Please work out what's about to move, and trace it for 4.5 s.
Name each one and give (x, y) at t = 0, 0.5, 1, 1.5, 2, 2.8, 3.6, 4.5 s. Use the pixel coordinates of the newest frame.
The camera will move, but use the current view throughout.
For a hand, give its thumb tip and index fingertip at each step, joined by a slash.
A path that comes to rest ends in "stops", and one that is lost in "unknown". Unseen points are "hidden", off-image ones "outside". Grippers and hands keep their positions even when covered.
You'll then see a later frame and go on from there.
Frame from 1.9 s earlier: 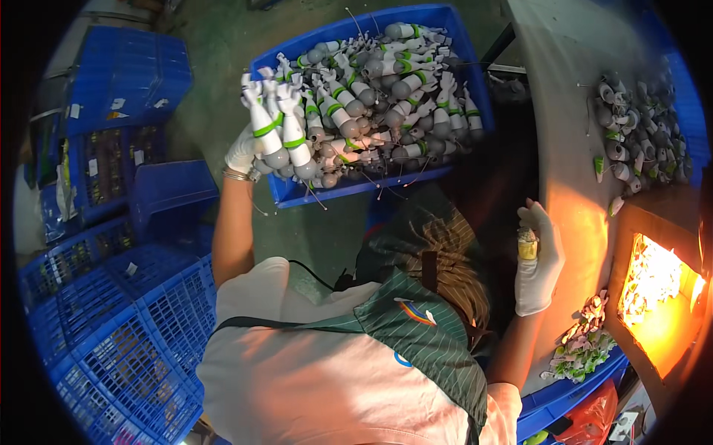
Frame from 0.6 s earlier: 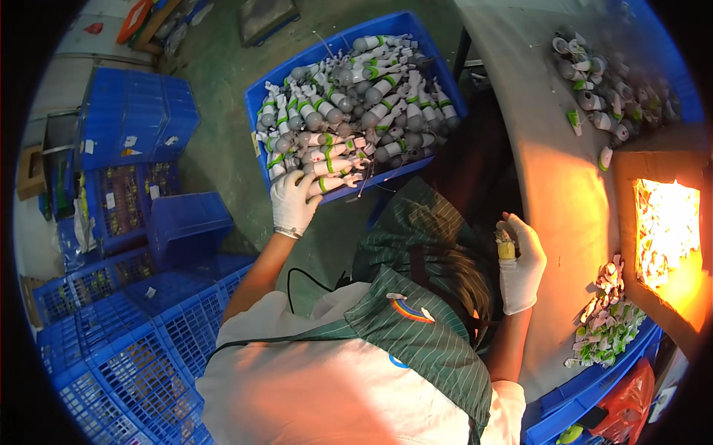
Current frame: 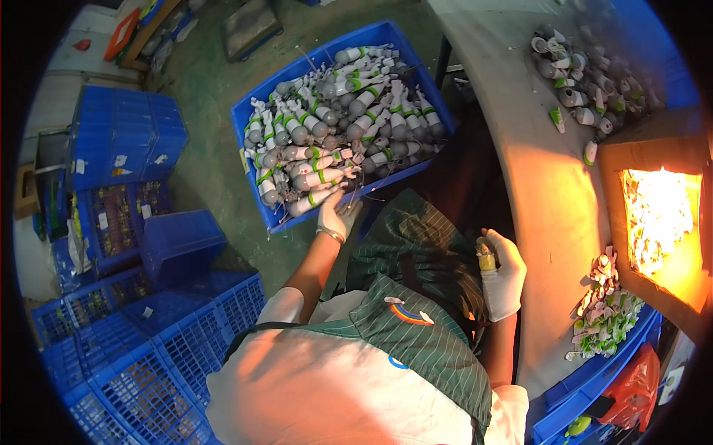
small yellow-handled hook tool: (487, 259) (498, 268) (491, 252) (574, 157) (584, 250) (547, 261) (547, 261) (570, 301)
white and grey toy arm with cord: hidden hidden hidden hidden (564, 222) (528, 232) (534, 234) (533, 255)
left hand: (338, 190)/(342, 187) (330, 178)/(335, 178) (343, 193)/(348, 189) (446, 159)/(445, 147) (570, 242)/(571, 220) (527, 252)/(544, 218) (528, 241)/(544, 228) (537, 271)/(538, 257)
right hand: (482, 247)/(487, 233) (494, 256)/(501, 245) (489, 244)/(494, 227) (576, 154)/(580, 149) (600, 250)/(594, 236) (549, 249)/(549, 243) (551, 250)/(545, 243) (575, 297)/(581, 302)

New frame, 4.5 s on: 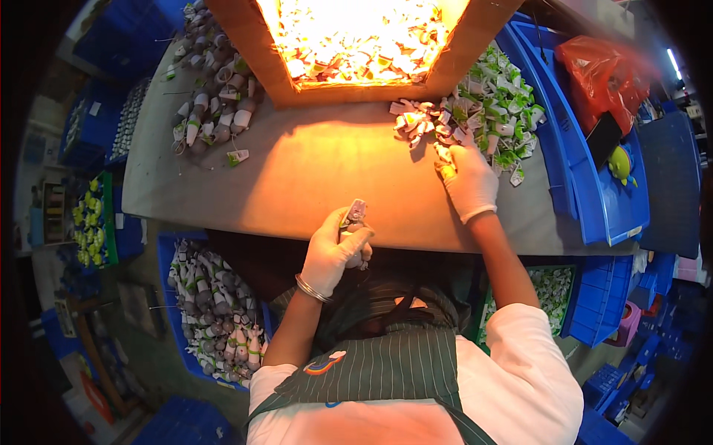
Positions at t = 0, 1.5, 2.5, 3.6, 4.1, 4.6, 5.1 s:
small yellow-handled hook tool: (447, 170) (387, 210) (374, 210) (363, 221) (357, 237) (361, 231) (366, 231)
white and grey toy arm with cord: (352, 226) (367, 217) (326, 206) (340, 216) (348, 226) stops
white toy hand with purple fingertips: hidden (383, 178) (324, 150) (357, 169) (370, 189) stops
left hand: (366, 231)/(362, 214) (378, 231)/(367, 209) (343, 202)/(333, 187) (358, 231)/(342, 200) (362, 244)/(351, 211) (358, 235)/(341, 207) (368, 245)/(346, 214)
right hand: (444, 162)/(454, 154) (376, 198)/(377, 177) (354, 219)/(355, 187) (343, 221)/(345, 196) (342, 233)/(349, 205) (347, 228)/(348, 209) (348, 231)/(351, 209)

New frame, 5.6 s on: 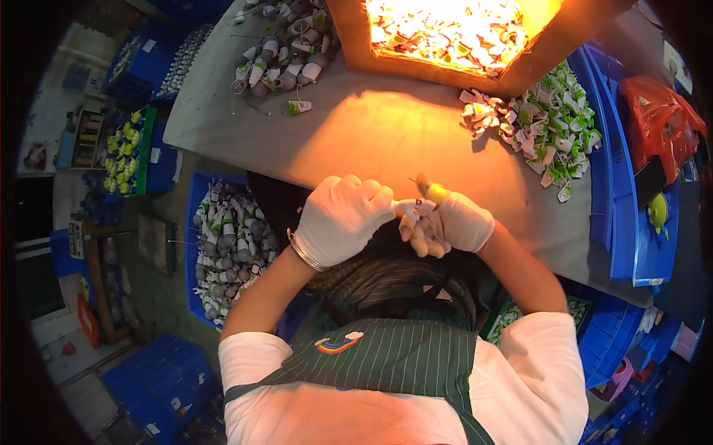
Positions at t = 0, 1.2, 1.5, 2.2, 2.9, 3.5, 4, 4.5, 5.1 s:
small yellow-handled hook tool: (433, 192) (431, 179) (429, 171) (433, 166) (420, 192) (416, 192) (414, 192) (428, 192) (483, 143)
white and grey toy arm with cord: (390, 208) (376, 138) stops
white and grey toy arm with cord: hidden hidden (312, 83) (389, 202) (383, 190) (381, 187) (391, 193) (399, 192) (397, 196)
white toy hand with purple fingertips: (422, 208) (403, 115) stops
left hand: (385, 214)/(378, 202) (318, 69)/(310, 60) (331, 99)/(327, 80) (398, 195)/(402, 186) (394, 206)/(386, 180) (396, 204)/(384, 176) (402, 208)/(395, 182) (412, 212)/(408, 187) (412, 204)/(408, 189)
right hand: (431, 170)/(405, 214) (419, 169)/(419, 150) (418, 160)/(413, 144) (424, 151)/(410, 142) (404, 179)/(396, 173) (395, 186)/(403, 174) (398, 195)/(401, 172) (412, 187)/(408, 176) (487, 141)/(482, 139)

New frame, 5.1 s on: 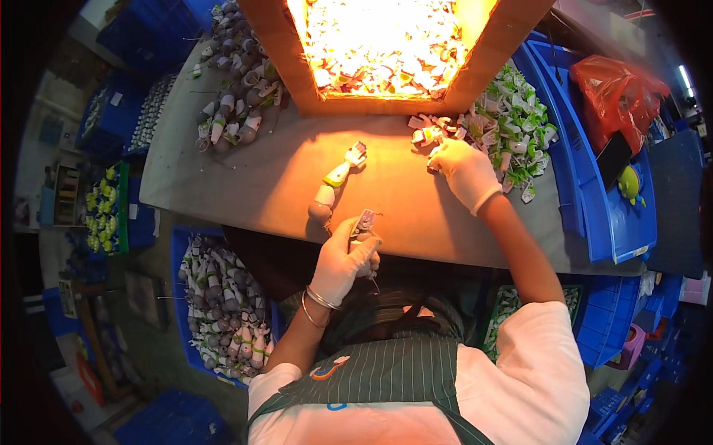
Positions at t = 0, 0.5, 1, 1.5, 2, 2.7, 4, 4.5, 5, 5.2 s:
small yellow-handled hook tool: (437, 165) (440, 178) (402, 214) (482, 184) (474, 183) (396, 214) (396, 242) (387, 210) (391, 198) (403, 198)
white and grey toy arm with cord: (361, 231) (372, 227) (374, 223) (372, 218) (371, 216) (365, 200) (357, 244) (290, 172) (330, 178) (330, 178)
white toy hand with purple fingertips: hidden (430, 168) (400, 191) (393, 180) (391, 178) (375, 159) hidden (302, 140) (343, 151) (343, 151)
left hand: (376, 238)/(372, 223) (385, 227)/(383, 217) (389, 236)/(384, 217) (386, 231)/(379, 209) (386, 229)/(381, 209) (379, 211)/(366, 188) (359, 251)/(347, 243) (316, 174)/(317, 175) (288, 128)/(275, 116) (256, 127)/(249, 122)
right hand: (440, 161)/(435, 161) (431, 170)/(431, 162) (386, 204)/(389, 188) (470, 173)/(471, 164) (476, 174)/(474, 163) (386, 203)/(389, 187) (372, 238)/(375, 246) (378, 206)/(377, 175) (379, 195)/(376, 170) (390, 192)/(384, 170)

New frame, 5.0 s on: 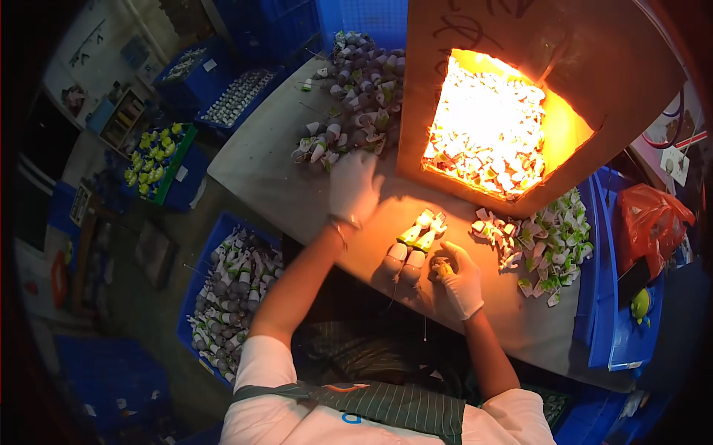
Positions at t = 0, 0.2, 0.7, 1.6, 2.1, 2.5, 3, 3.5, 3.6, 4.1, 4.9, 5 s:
small yellow-handled hook tool: (443, 270) (454, 274) (456, 248) (439, 275) (440, 273) (437, 284) (427, 285) (483, 282) (513, 264) (474, 285) (460, 283) (469, 279)
white and grey toy arm with cord: hidden hidden (407, 256) (395, 289) (402, 280) (402, 282) (403, 282) (421, 290) (422, 286) (428, 290) (428, 285) (426, 282)
white toy hand with purple fingertips: hidden hidden hidden hidden hidden hidden hidden hidden hidden (471, 269) (458, 258) (454, 254)
left hand: (381, 178)/(373, 163) (348, 163)/(344, 156) (400, 244)/(414, 246) (410, 287)/(408, 265) (416, 288)/(404, 261) (411, 292)/(410, 268) (415, 295)/(411, 279) (431, 304)/(430, 284) (434, 297)/(432, 280) (442, 295)/(439, 286) (434, 298)/(433, 276) (433, 298)/(432, 278)
right hand: (435, 264)/(440, 243) (446, 265)/(448, 246) (455, 234)/(433, 225) (425, 268)/(422, 273) (434, 258)/(429, 259) (430, 273)/(419, 285) (416, 276)/(424, 266) (480, 276)/(484, 266) (506, 262)/(513, 257) (464, 276)/(469, 255) (456, 269)/(460, 256) (460, 268)/(462, 256)

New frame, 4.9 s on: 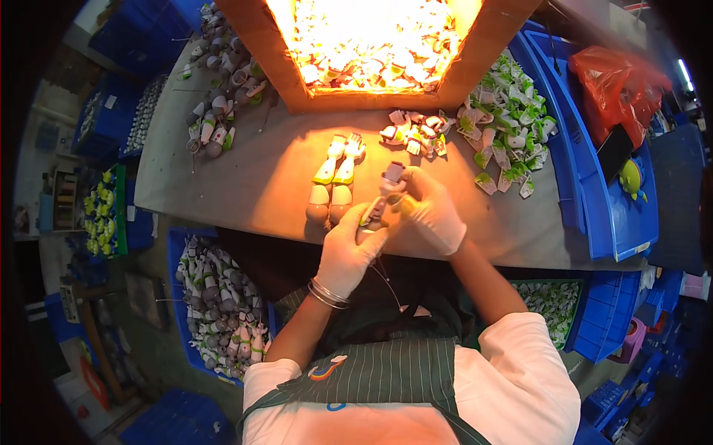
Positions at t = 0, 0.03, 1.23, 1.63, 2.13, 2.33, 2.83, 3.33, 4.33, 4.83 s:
small yellow-handled hook tool: (405, 205) (415, 197) (400, 237) (397, 228) (379, 225) (367, 238) (381, 253) (387, 208) (385, 199) (377, 195)
white and grey toy arm with cord: (369, 219) (366, 217) (354, 212) (345, 214) (359, 222) (359, 232) (347, 245) (297, 183) (310, 175) (310, 175)
white and grey toy arm with cord: hidden hidden hidden hidden hidden hidden hidden hidden (263, 170) (279, 186)
white toy hand with purple fingertips: (392, 178) (386, 175) (352, 153) (348, 156) (380, 177) (380, 197) (339, 170) (303, 147) (326, 148) (326, 148)
left hand: (380, 232)/(372, 207) (378, 233)/(372, 209) (366, 208)/(360, 189) (362, 220)/(358, 201) (375, 238)/(361, 205) (374, 246)/(365, 220) (344, 253)/(333, 243) (304, 176)/(302, 166) (245, 164)/(264, 153) (282, 187)/(297, 177)
right hand: (395, 191)/(395, 175) (399, 188)/(397, 173) (381, 241)/(378, 220) (375, 226)/(377, 199) (356, 220)/(361, 197) (348, 230)/(361, 211) (359, 245)/(362, 248) (376, 204)/(372, 167) (375, 198)/(363, 177) (360, 188)/(354, 172)

